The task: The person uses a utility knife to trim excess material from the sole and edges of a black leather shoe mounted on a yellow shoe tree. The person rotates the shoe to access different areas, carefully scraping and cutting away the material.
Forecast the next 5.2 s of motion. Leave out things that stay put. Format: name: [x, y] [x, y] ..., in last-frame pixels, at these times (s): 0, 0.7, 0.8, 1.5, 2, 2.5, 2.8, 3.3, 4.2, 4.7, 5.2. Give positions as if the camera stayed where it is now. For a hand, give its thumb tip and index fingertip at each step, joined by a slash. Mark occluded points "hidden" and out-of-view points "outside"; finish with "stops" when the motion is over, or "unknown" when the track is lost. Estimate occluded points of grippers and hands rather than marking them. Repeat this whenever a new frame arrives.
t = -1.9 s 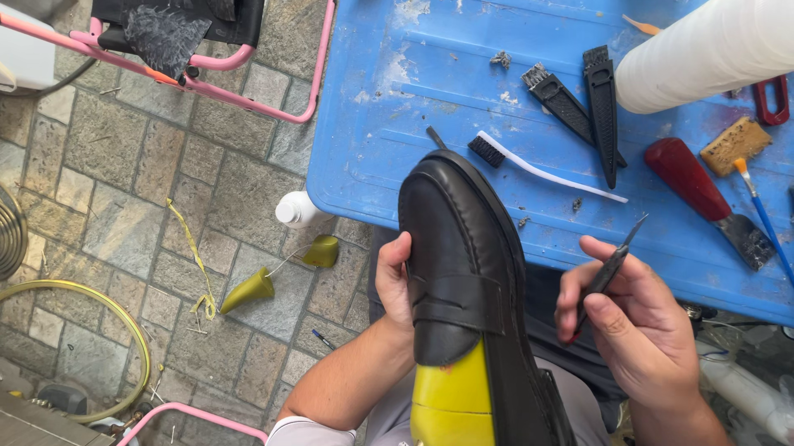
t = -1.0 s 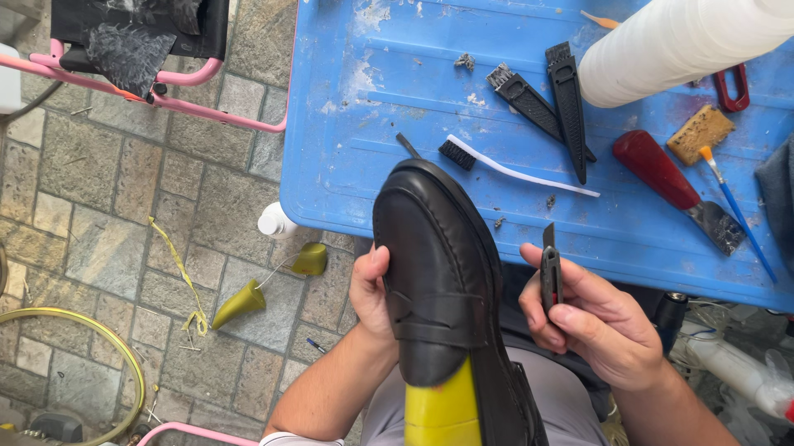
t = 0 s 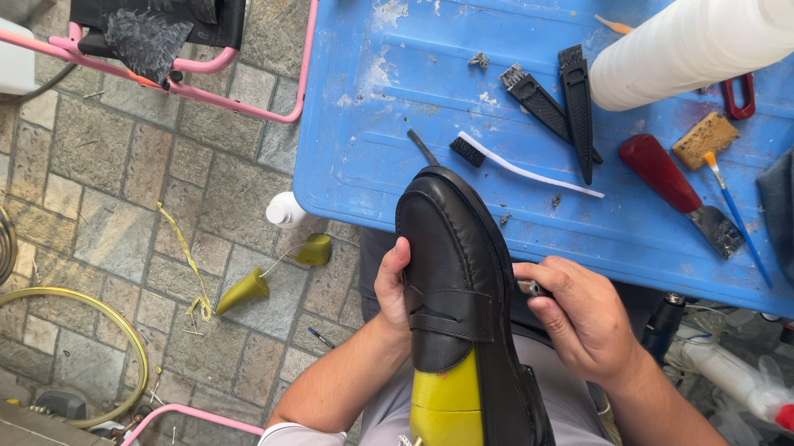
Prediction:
black leather loafer on yellow shoe tree: [462, 320] [466, 314] [461, 303] [442, 214] [423, 244] [446, 229] [445, 222] [450, 220] stops
red and grey snap-off utility knife: [537, 289] [535, 280] [531, 267] [512, 309] [519, 298] [532, 182] [534, 180] [534, 183] [530, 173] [530, 178] [529, 172]
left hand: [397, 239]/[466, 236] [404, 231]/[468, 223] [393, 213]/[462, 205] [420, 150]/[394, 61] [456, 196]/[416, 69] [458, 154]/[427, 50] [452, 151]/[424, 49] [456, 150]/[395, 39] stops
right hand: [527, 298]/[515, 266] [526, 285]/[522, 254] [527, 278]/[517, 248] [451, 350]/[459, 257] [465, 316]/[478, 258] [507, 191]/[520, 161] [507, 188]/[518, 161] [505, 189]/[518, 164] [511, 177]/[519, 152] [508, 181]/[519, 158] [505, 173]/[517, 152]

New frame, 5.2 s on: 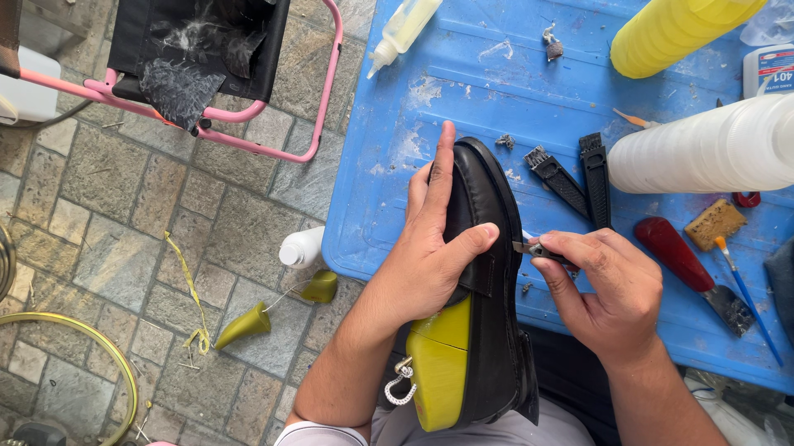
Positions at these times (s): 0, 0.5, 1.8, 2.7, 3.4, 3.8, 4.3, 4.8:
red and grey snap-off utility knife: [556, 255] [554, 250] [557, 247] [556, 235] [556, 227] [557, 221] [557, 216] [557, 211]
left hand: [492, 235]/[440, 127] [494, 236]/[442, 127] [496, 232]/[443, 125] [499, 236]/[447, 127] [503, 240]/[450, 127] [505, 240]/[454, 125] stops
right hand: [532, 252]/[546, 237] [533, 248]/[547, 233] [534, 245]/[547, 227] [533, 235]/[547, 216] [533, 224]/[547, 208] [534, 220]/[548, 203] [534, 217]/[545, 197] [532, 211]/[545, 191]

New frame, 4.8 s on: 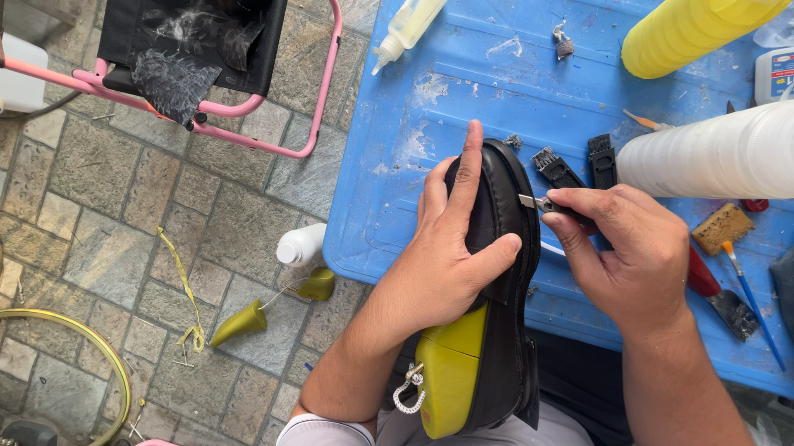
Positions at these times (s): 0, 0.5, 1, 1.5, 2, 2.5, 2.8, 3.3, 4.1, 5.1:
red and grey snap-off utility knife: [568, 212] [566, 205] [566, 199] [567, 195] [567, 191] [568, 187] [567, 185] [575, 185] [582, 208] [579, 191]
left hand: [516, 248]/[468, 125] [516, 253]/[471, 126] [517, 253]/[472, 125] [515, 255]/[470, 125] [517, 259]/[472, 123] [517, 261]/[475, 125] [518, 264]/[479, 125] [523, 266]/[488, 128] [516, 268]/[497, 128] [520, 267]/[498, 130]
right hand: [541, 212]/[556, 192] [540, 204]/[554, 185] [539, 198]/[551, 177] [537, 190]/[550, 171] [539, 185]/[551, 174] [541, 184]/[551, 167] [539, 175]/[548, 161] [574, 183]/[566, 162] [558, 208]/[560, 178] [547, 182]/[549, 157]

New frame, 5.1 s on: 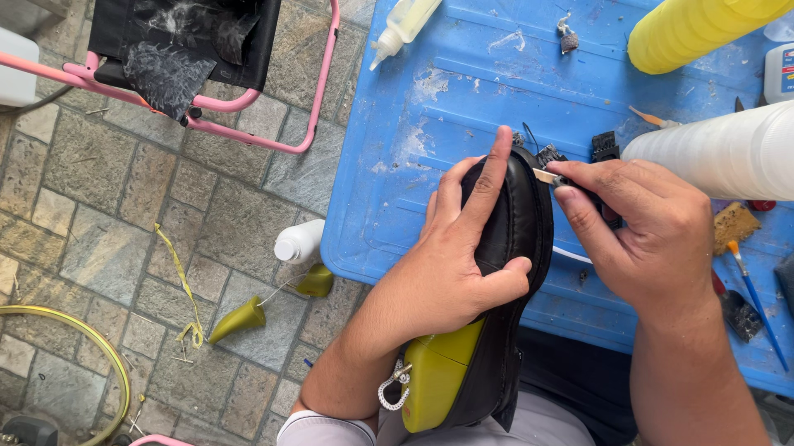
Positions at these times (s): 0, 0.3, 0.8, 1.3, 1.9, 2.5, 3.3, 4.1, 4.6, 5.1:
black leather loafer on yellow shoe tree: [491, 315] [489, 314] [485, 321] [478, 306] [535, 383] [524, 391] [532, 402] [544, 395] [545, 390] [470, 307]
red and grey snap-off utility knife: [588, 197] [621, 191] [585, 177] [616, 264] [686, 409] [669, 425] [678, 401] [693, 443] [681, 444] [719, 398]
left hand: [524, 276]/[503, 131] [523, 275]/[500, 129] [516, 280]/[496, 136] [506, 322]/[471, 176] [545, 409]/[559, 368] [518, 424]/[502, 338] [481, 423]/[497, 276] [555, 436]/[549, 361] [552, 441]/[547, 367] [400, 253]/[302, 140]
right hand: [554, 186]/[557, 160] [589, 176]/[585, 154] [547, 175]/[549, 179] [574, 255]/[563, 242] [583, 371]/[601, 350] [573, 387]/[585, 379] [584, 376]/[612, 356] [609, 433]/[632, 353] [578, 421]/[609, 372] [680, 404]/[637, 314]

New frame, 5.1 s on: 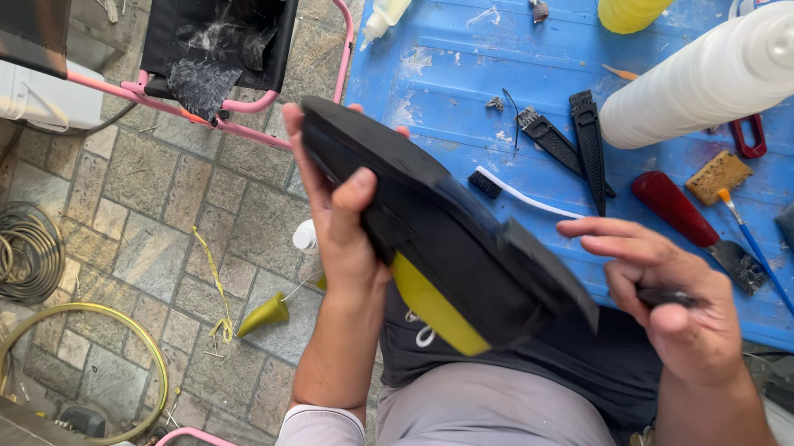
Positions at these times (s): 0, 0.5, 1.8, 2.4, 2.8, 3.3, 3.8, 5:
black leather loafer on yellow shoe tree: [440, 242] [428, 239] [424, 240] [481, 264] [493, 243] [464, 249] [408, 279] [297, 240]
red and grey snap-off utility knife: [667, 299] [601, 278] [621, 281] [665, 231] [683, 212] [649, 229] [580, 290] [496, 162]
left hand: [366, 180]/[292, 102] [328, 174]/[323, 150] [355, 276]/[412, 218] [334, 284]/[360, 234] [356, 268]/[383, 244] [331, 252]/[349, 222] [328, 320]/[368, 247] [212, 255]/[322, 178]
right hand: [631, 307]/[591, 233] [559, 264]/[548, 216] [591, 265]/[572, 226] [637, 216]/[620, 231] [649, 191]/[623, 191] [628, 213]/[581, 215] [558, 282]/[535, 271] [583, 298]/[548, 280]

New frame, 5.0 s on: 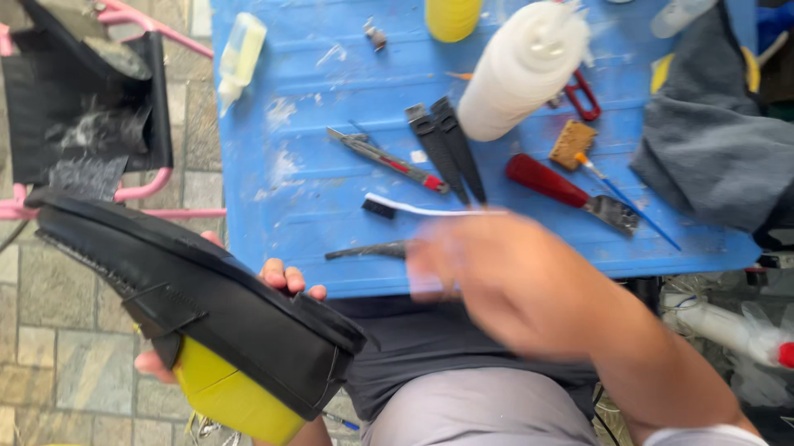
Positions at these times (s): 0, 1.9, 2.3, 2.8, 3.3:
black leather loafer on yellow shoe tree: [208, 316] [272, 276] [255, 299] [229, 290] [227, 305]
black and silver folding knife: hidden hidden [516, 302] [436, 278] [451, 270]
left hand: [119, 363]/[215, 249] [175, 317]/[250, 243] [161, 315]/[232, 259] [151, 325]/[229, 257] [159, 390]/[261, 257]

